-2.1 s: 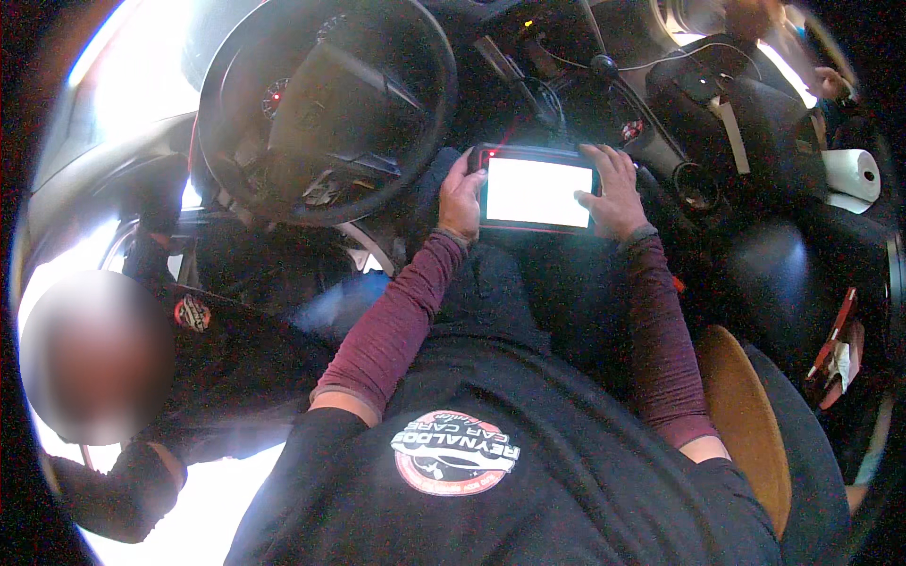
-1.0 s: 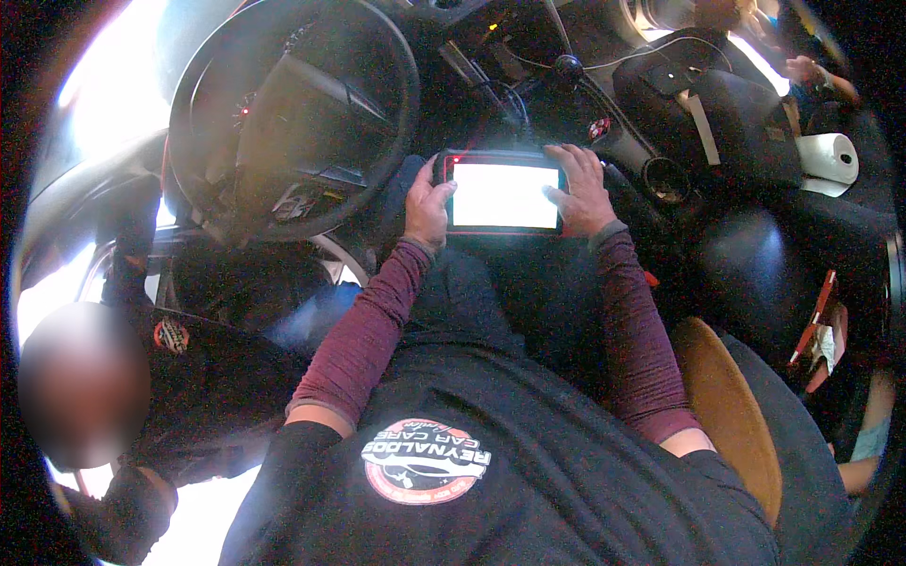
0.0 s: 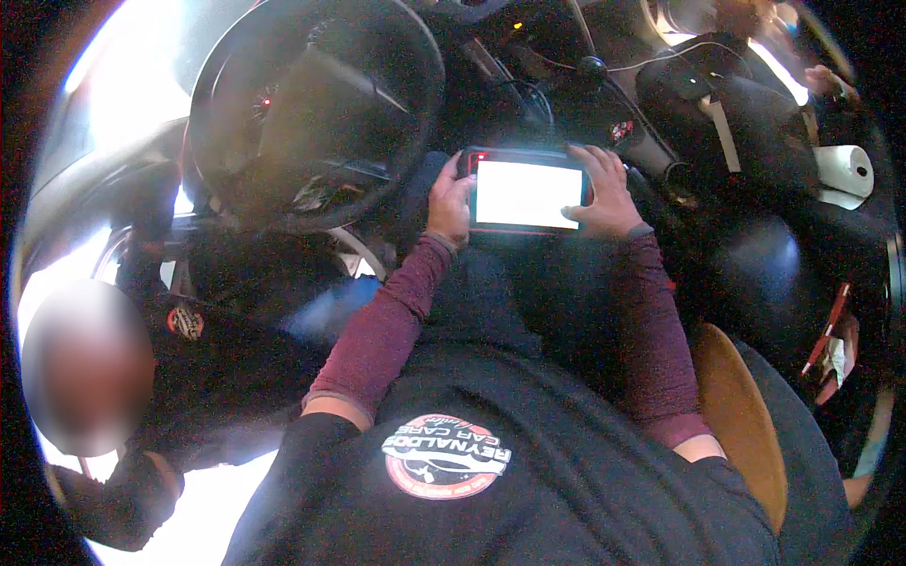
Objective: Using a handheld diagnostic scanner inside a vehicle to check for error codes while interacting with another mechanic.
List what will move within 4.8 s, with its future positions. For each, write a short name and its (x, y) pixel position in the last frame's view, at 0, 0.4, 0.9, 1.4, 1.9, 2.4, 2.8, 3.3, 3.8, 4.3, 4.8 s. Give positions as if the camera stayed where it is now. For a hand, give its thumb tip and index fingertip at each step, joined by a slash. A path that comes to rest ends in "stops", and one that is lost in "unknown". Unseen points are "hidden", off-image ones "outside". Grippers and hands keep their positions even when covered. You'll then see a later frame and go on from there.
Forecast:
right hand: (569, 213)/(572, 149) (569, 198)/(573, 150) (562, 207)/(574, 149) (562, 213)/(574, 146) (580, 207)/(576, 147) (578, 178)/(588, 150) (589, 168)/(590, 156) (585, 175)/(593, 153) (543, 199)/(594, 148) (525, 198)/(587, 148) (551, 198)/(581, 149)

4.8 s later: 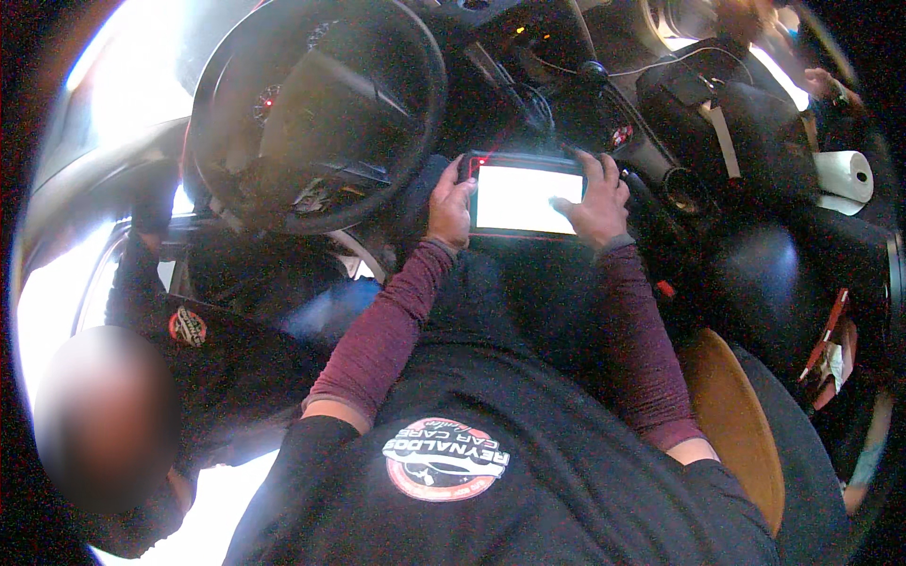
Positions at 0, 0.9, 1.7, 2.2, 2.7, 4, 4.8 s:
right hand: (553, 205)/(583, 155) (566, 208)/(580, 156) (571, 200)/(583, 155) (573, 211)/(583, 155) (565, 208)/(582, 154) (567, 200)/(582, 154) (568, 212)/(583, 154)

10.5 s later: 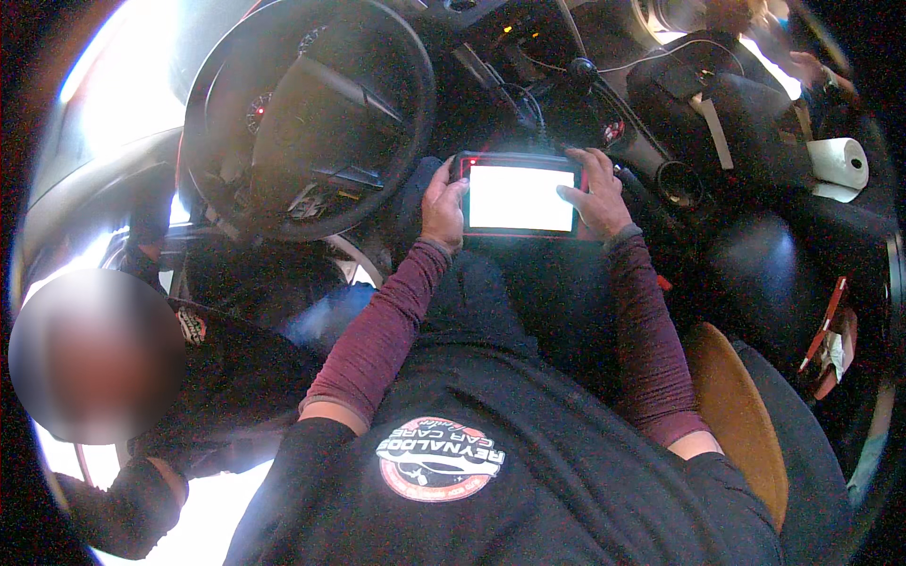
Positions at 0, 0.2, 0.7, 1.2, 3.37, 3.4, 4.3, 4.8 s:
right hand: (558, 193)/(571, 153) (558, 193)/(570, 151) (559, 197)/(570, 152) (557, 197)/(570, 152) (559, 212)/(573, 151) (559, 212)/(574, 150) (563, 238)/(538, 198) (579, 236)/(560, 214)

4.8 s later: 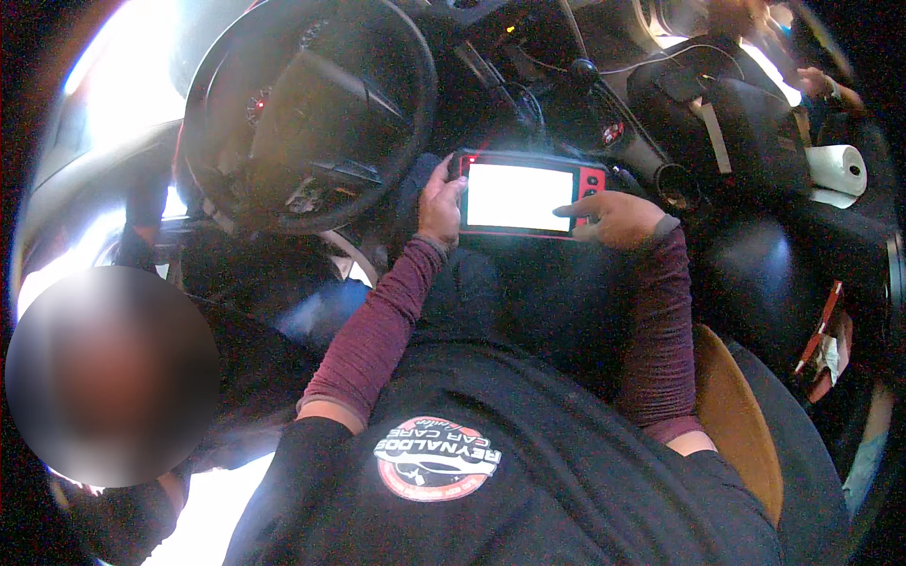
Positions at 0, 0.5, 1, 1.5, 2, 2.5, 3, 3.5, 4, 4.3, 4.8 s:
left hand: (460, 179)/(463, 154) (460, 179)/(466, 154) (458, 179)/(462, 155) (462, 180)/(465, 155) (462, 179)/(466, 154) (461, 177)/(464, 154) (460, 176)/(465, 153) (461, 177)/(466, 153) (464, 181)/(464, 154) (474, 187)/(457, 158) (489, 197)/(445, 150)
right hand: (575, 233)/(557, 212) (554, 259)/(533, 237) (556, 255)/(527, 215) (554, 263)/(521, 222) (550, 272)/(525, 255) (551, 221)/(564, 219) (546, 205)/(571, 215) (519, 216)/(545, 221) (551, 206)/(552, 205) (575, 174)/(601, 146) (572, 175)/(595, 158)

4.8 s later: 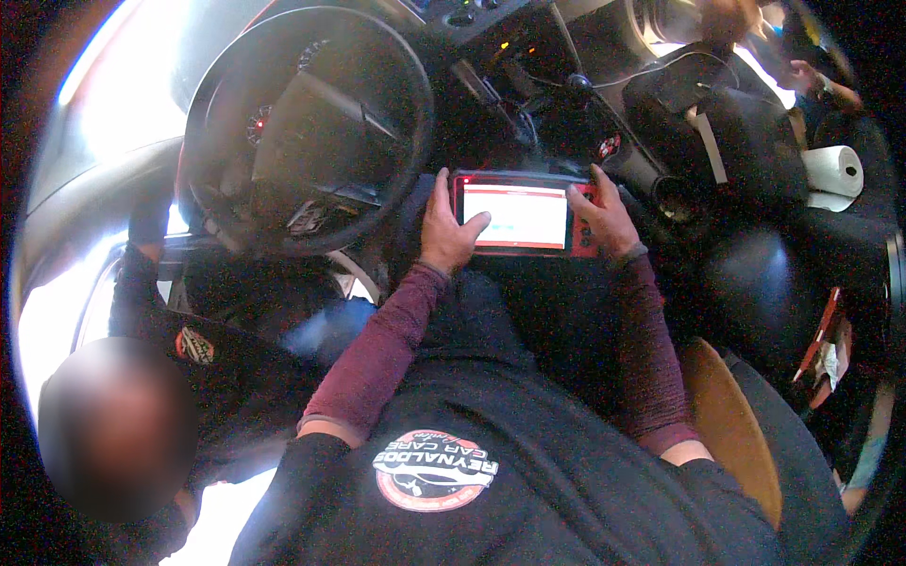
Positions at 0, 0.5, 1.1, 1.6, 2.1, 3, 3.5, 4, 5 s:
left hand: (486, 216)/(441, 170) (494, 229)/(466, 171) (511, 262)/(510, 215) (517, 266)/(516, 215) (521, 273)/(521, 219) (509, 263)/(496, 216) (513, 261)/(505, 215) stops
right hand: (569, 190)/(593, 171) (601, 179)/(592, 168) stops

